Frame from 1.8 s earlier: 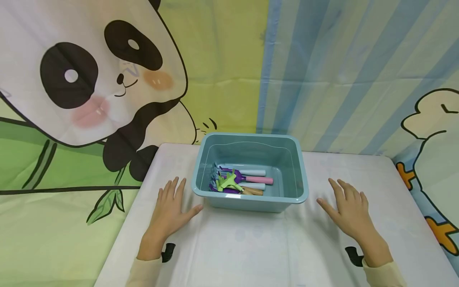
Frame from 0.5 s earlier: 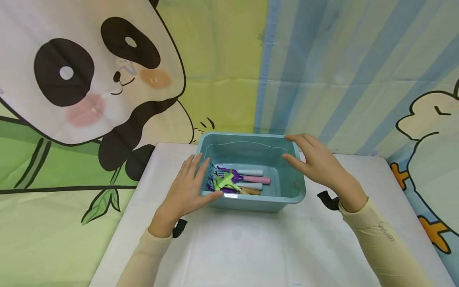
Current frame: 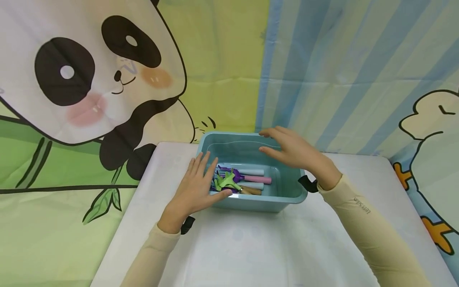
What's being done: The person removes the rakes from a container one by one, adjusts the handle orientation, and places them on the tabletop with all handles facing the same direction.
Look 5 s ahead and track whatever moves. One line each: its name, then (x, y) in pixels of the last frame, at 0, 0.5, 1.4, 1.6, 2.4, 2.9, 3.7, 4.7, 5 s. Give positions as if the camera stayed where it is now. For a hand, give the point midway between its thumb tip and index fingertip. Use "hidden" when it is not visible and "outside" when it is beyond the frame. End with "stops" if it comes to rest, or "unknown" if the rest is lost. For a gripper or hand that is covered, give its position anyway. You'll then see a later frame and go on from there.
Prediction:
green rake with wooden handle: (237, 187) (237, 187) (237, 186) (236, 186) (240, 180) (239, 175) (247, 154) (318, 146) (319, 154)
right hand: (258, 144) (237, 162) (237, 190) (236, 191) (238, 182) (233, 175) (241, 152) (316, 140) (318, 148)

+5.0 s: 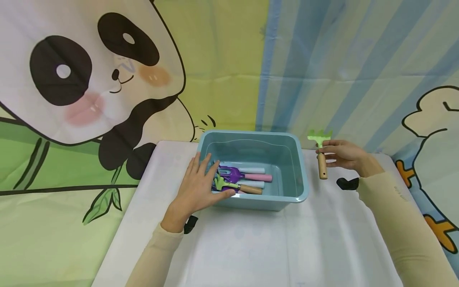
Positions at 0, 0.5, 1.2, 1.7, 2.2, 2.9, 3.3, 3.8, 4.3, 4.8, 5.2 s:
green rake with wooden handle: (321, 154) (315, 165) (313, 169) (314, 169) (307, 168) stops
right hand: (320, 147) (311, 160) (309, 165) (309, 166) (313, 156) (286, 132) (251, 145) (231, 167) (231, 184) (237, 189) (238, 187)

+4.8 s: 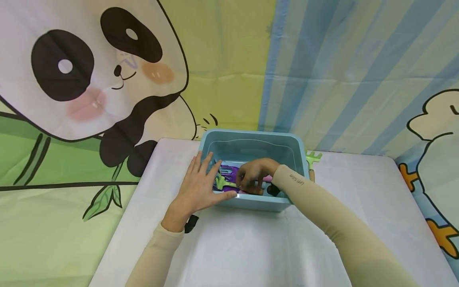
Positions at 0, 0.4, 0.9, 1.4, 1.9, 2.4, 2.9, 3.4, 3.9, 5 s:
green rake with wooden handle: (240, 187) (241, 187) (241, 191) (241, 193) (244, 191) (245, 182) (253, 164) (274, 148) (319, 145) (337, 174)
right hand: (238, 189) (240, 187) (241, 194) (247, 196) (249, 196) (248, 187) (257, 171) (274, 154) (317, 151) (334, 181)

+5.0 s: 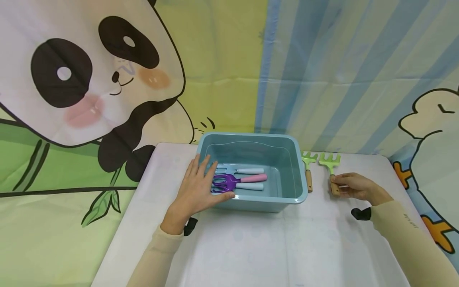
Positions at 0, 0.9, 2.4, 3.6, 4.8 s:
right hand: (330, 180) (329, 179) (295, 135) (235, 168) (246, 183)

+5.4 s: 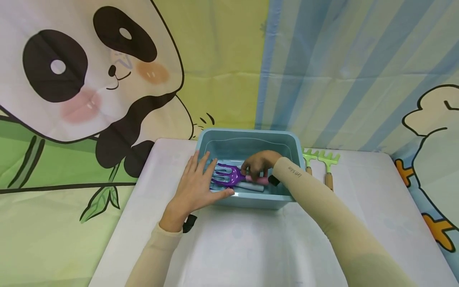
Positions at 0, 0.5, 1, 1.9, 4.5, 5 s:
purple rake with pink handle: (244, 178) (245, 171) (255, 160) (301, 143) (360, 184) (360, 194)
right hand: (248, 180) (249, 175) (257, 165) (299, 146) (361, 182) (341, 150)

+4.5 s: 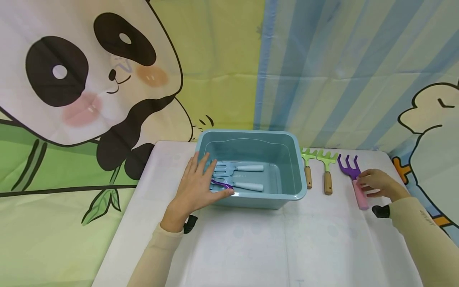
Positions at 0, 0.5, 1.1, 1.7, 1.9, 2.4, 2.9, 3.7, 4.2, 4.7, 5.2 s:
purple rake with pink handle: (355, 181) (345, 173) stops
light blue rake: (235, 184) (235, 184) (235, 184) (235, 184) (235, 184) (235, 184) (237, 187) (238, 183) (243, 174) (256, 157) (285, 150)
right hand: (359, 180) (338, 149) (281, 141) (239, 165) (235, 170) (237, 181) (237, 189) (240, 188) (244, 177) (257, 163) (286, 158)

